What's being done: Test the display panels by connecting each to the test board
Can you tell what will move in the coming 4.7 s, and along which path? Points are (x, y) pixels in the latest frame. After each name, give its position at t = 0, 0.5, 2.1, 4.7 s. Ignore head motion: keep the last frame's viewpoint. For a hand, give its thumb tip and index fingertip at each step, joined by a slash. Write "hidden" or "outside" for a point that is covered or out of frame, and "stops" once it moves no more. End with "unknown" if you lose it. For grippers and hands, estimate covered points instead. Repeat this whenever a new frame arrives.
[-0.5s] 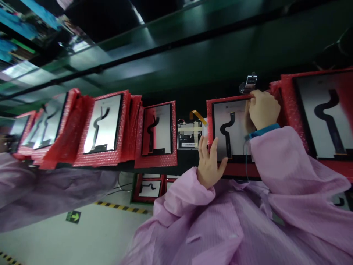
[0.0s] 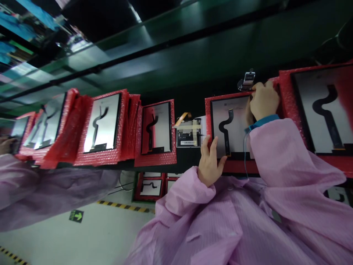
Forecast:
display panel with black ribbon cable: (233, 127) (234, 124) (96, 126) (96, 126)
display panel with black ribbon cable: (156, 128) (156, 128) (156, 128) (231, 124)
red bubble wrap sleeve: (234, 132) (235, 130) (98, 131) (98, 131)
red bubble wrap sleeve: (156, 134) (156, 134) (156, 134) (232, 131)
right hand: (254, 96)/(251, 91) (262, 83)/(261, 80) (225, 111)/(225, 107) unknown

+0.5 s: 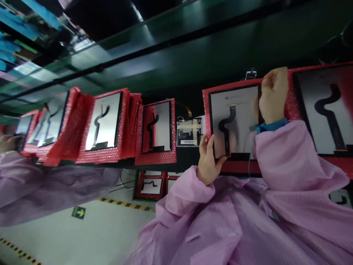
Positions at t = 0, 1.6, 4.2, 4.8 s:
display panel with black ribbon cable: (234, 124) (98, 125) stops
display panel with black ribbon cable: (157, 127) (157, 127) (232, 124) (229, 122)
red bubble wrap sleeve: (236, 130) (100, 129) stops
red bubble wrap sleeve: (156, 133) (156, 133) (233, 131) (229, 128)
right hand: (264, 82)/(263, 79) (226, 111)/(226, 107) unknown

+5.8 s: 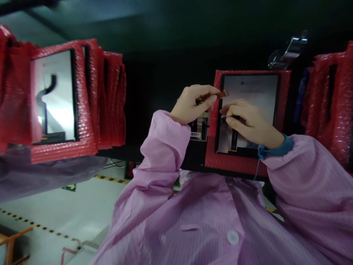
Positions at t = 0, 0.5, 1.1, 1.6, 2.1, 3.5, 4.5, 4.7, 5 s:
orange flex cable: (216, 96) (218, 107) (218, 108) (218, 108) (219, 108) (205, 98) stops
left hand: (218, 96)/(220, 101) (220, 108)/(221, 111) (221, 109)/(221, 113) (222, 109)/(219, 115) (224, 109)/(219, 113) (199, 138)/(206, 125) (200, 138)/(206, 127) (200, 139)/(206, 126) (217, 148)/(223, 134)
right hand: (227, 118)/(231, 124) (233, 112)/(234, 119) (231, 110)/(234, 117) (229, 110)/(230, 117) (229, 110)/(230, 116) (253, 94)/(249, 90) (256, 95)/(253, 90) (266, 114)/(264, 104) (263, 142)/(268, 128)

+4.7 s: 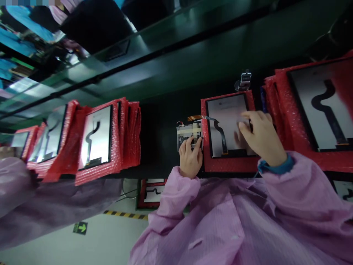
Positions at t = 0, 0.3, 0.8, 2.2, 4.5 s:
display panel with black ribbon cable: (228, 126) (230, 125) (222, 119) (189, 124) (200, 120)
left hand: (197, 148)/(201, 138) (210, 152)/(213, 140) (200, 135)/(205, 130) (179, 119)/(182, 104) (187, 124)/(200, 116)
right hand: (239, 120)/(237, 114) (245, 141)/(248, 130) (237, 147)/(238, 124) (196, 175)/(195, 140) (204, 148)/(186, 130)

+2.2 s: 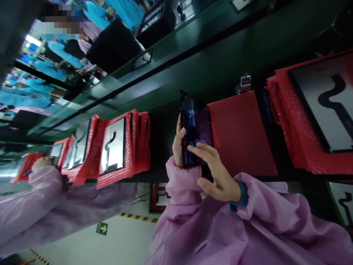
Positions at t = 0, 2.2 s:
display panel with black ribbon cable: (191, 130) (202, 126)
left hand: (181, 127)/(184, 112) (188, 131)/(201, 123)
right hand: (197, 179)/(194, 146) (204, 153)/(187, 137)

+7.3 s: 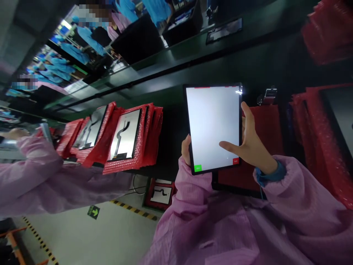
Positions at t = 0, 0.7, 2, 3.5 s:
display panel with black ribbon cable: (214, 129) (217, 130) (238, 143) (250, 142)
orange flex cable: hidden hidden (216, 118) (223, 131)
right hand: (219, 144)/(242, 101) (214, 137)/(209, 130) (249, 126)/(232, 113) (260, 123)/(255, 122)

